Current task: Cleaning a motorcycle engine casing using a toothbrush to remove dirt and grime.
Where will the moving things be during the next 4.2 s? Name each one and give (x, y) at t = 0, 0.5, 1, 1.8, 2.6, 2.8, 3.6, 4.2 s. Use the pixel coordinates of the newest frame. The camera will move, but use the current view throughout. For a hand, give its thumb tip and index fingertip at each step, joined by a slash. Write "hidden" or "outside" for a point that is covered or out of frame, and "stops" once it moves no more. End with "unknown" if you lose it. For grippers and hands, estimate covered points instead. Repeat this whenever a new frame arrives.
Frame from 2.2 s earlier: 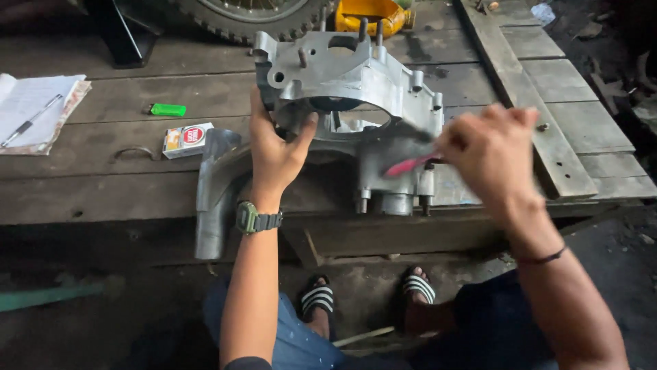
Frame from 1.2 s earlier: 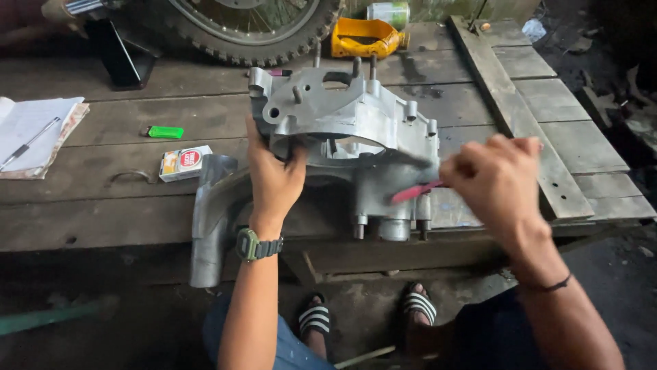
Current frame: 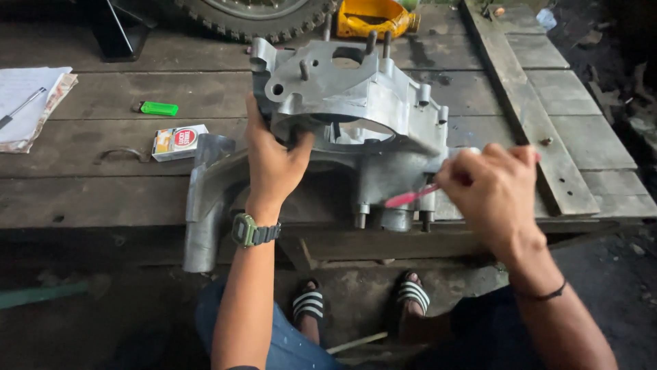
pink toothbrush: (431, 189) (440, 175) (419, 195) (443, 169) (434, 189) (435, 179) (426, 191) (434, 182)
left hand: (306, 125)/(281, 94) (295, 129)/(286, 100) (293, 120)/(284, 99) stops
right hand: (450, 160)/(460, 186) (458, 148)/(470, 169) (434, 170)/(448, 185) (465, 147)/(473, 166) (445, 197)/(444, 188) (456, 196)/(440, 181) (458, 220)/(434, 194) (452, 209)/(440, 188)

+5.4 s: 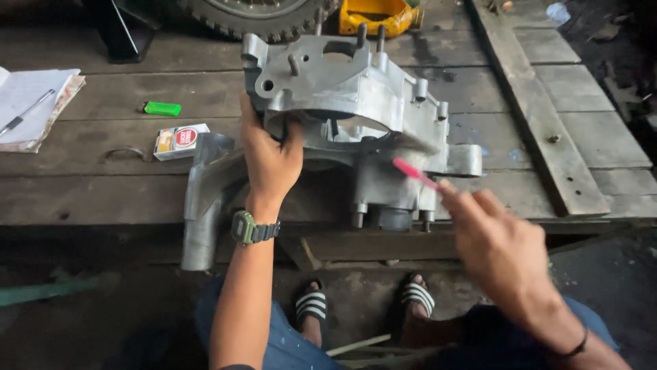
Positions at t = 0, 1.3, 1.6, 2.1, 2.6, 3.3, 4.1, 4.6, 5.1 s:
pink toothbrush: (434, 185) (400, 216) (405, 210) (408, 205) (431, 184) (415, 203) (411, 209) (439, 184) (439, 183)
right hand: (455, 213)/(443, 185) (436, 253)/(408, 214) (437, 237)/(414, 209) (435, 234)/(417, 204) (460, 215)/(438, 186) (448, 230)/(424, 204) (448, 248)/(420, 209) (461, 213)/(448, 187) (456, 205)/(446, 185)

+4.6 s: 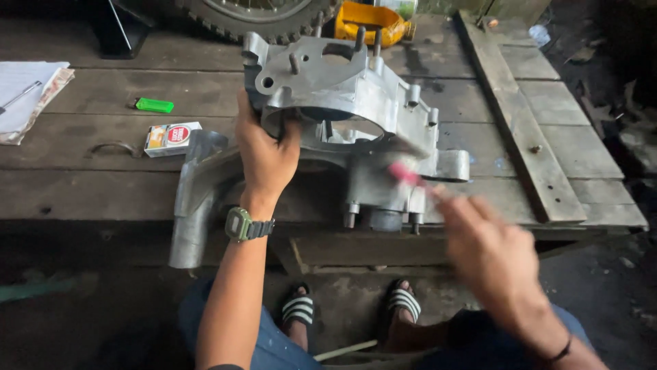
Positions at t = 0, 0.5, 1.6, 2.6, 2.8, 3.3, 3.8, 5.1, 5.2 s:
pink toothbrush: (430, 189) (430, 188) (421, 196) (403, 216) (428, 191) (431, 191) (418, 197) (404, 204) (415, 192)
right hand: (451, 217)/(439, 192) (446, 210)/(437, 190) (446, 220)/(429, 196) (433, 249)/(409, 217) (449, 216)/(436, 195) (449, 211)/(437, 193) (450, 222)/(428, 192) (431, 231)/(413, 202) (440, 213)/(431, 202)

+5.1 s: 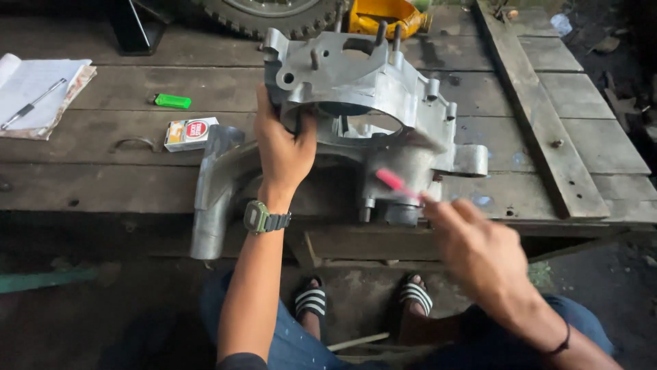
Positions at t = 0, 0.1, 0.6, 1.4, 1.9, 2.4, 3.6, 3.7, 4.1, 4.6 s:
pink toothbrush: (420, 196) (431, 184) (416, 208) (444, 186) (444, 191) (425, 207) (437, 189) (441, 184) (416, 211) (416, 207)
left hand: (302, 111)/(290, 92) (299, 108)/(287, 87) (301, 109)/(281, 75) (301, 110)/(278, 74) (302, 108)/(279, 71) (303, 114)/(278, 70) (307, 114)/(286, 79) (306, 112)/(282, 73) (306, 114)/(288, 79) (303, 116)/(281, 72)
right hand: (448, 223)/(430, 194) (457, 205)/(448, 194) (450, 245)/(424, 206) (469, 211)/(450, 187) (471, 211)/(450, 192) (459, 239)/(433, 205) (464, 217)/(444, 188) (468, 216)/(451, 189) (448, 238)/(423, 209) (444, 235)/(424, 205)

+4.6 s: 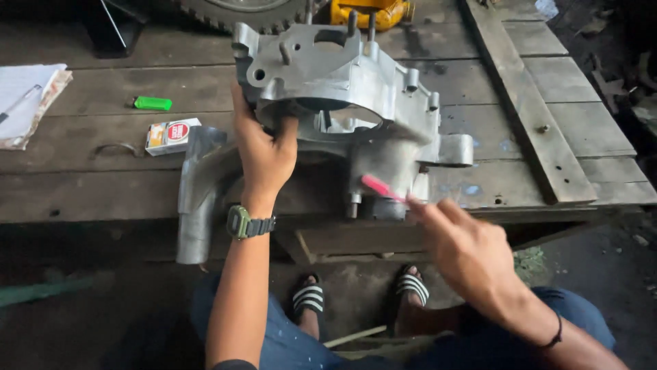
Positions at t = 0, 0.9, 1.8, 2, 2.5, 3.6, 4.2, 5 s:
pink toothbrush: (404, 201) (417, 187) (414, 192) (415, 193) (457, 135) (425, 161) (418, 168) (442, 164)
left hand: (284, 113)/(258, 69) (287, 110)/(265, 72) (286, 109)/(264, 70) (287, 111)/(259, 65) (290, 105)/(271, 87) (288, 110)/(272, 80) (287, 104)/(272, 82) (289, 108)/(266, 73)
right hand: (434, 229)/(412, 199) (444, 205)/(429, 191) (451, 215)/(425, 203) (451, 210)/(427, 200) (479, 108)/(493, 134) (432, 146)/(443, 148) (432, 142)/(430, 154) (451, 178)/(447, 166)

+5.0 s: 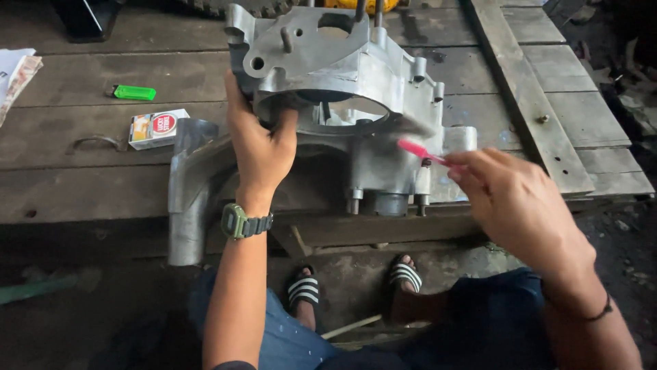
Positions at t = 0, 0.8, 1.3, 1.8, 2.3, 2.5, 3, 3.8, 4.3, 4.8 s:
pink toothbrush: (443, 161) (407, 176) (429, 176) (432, 169) (426, 172) (419, 161) (421, 165) (421, 161) (424, 160) (440, 164)
left hand: (284, 104)/(258, 66) (290, 105)/(261, 71) (290, 104)/(262, 76) (287, 105)/(261, 74) (287, 106)/(258, 72) (289, 105)/(263, 74) (288, 105)/(265, 86) (289, 103)/(266, 86) (286, 106)/(266, 84) (284, 106)/(257, 66)
right hand: (454, 177)/(448, 163) (452, 211)/(418, 174) (464, 216)/(423, 167) (464, 206)/(418, 153) (463, 204)/(415, 155) (457, 197)/(414, 151) (450, 199)/(410, 154) (449, 192)/(409, 149) (456, 188)/(417, 154) (472, 190)/(432, 161)

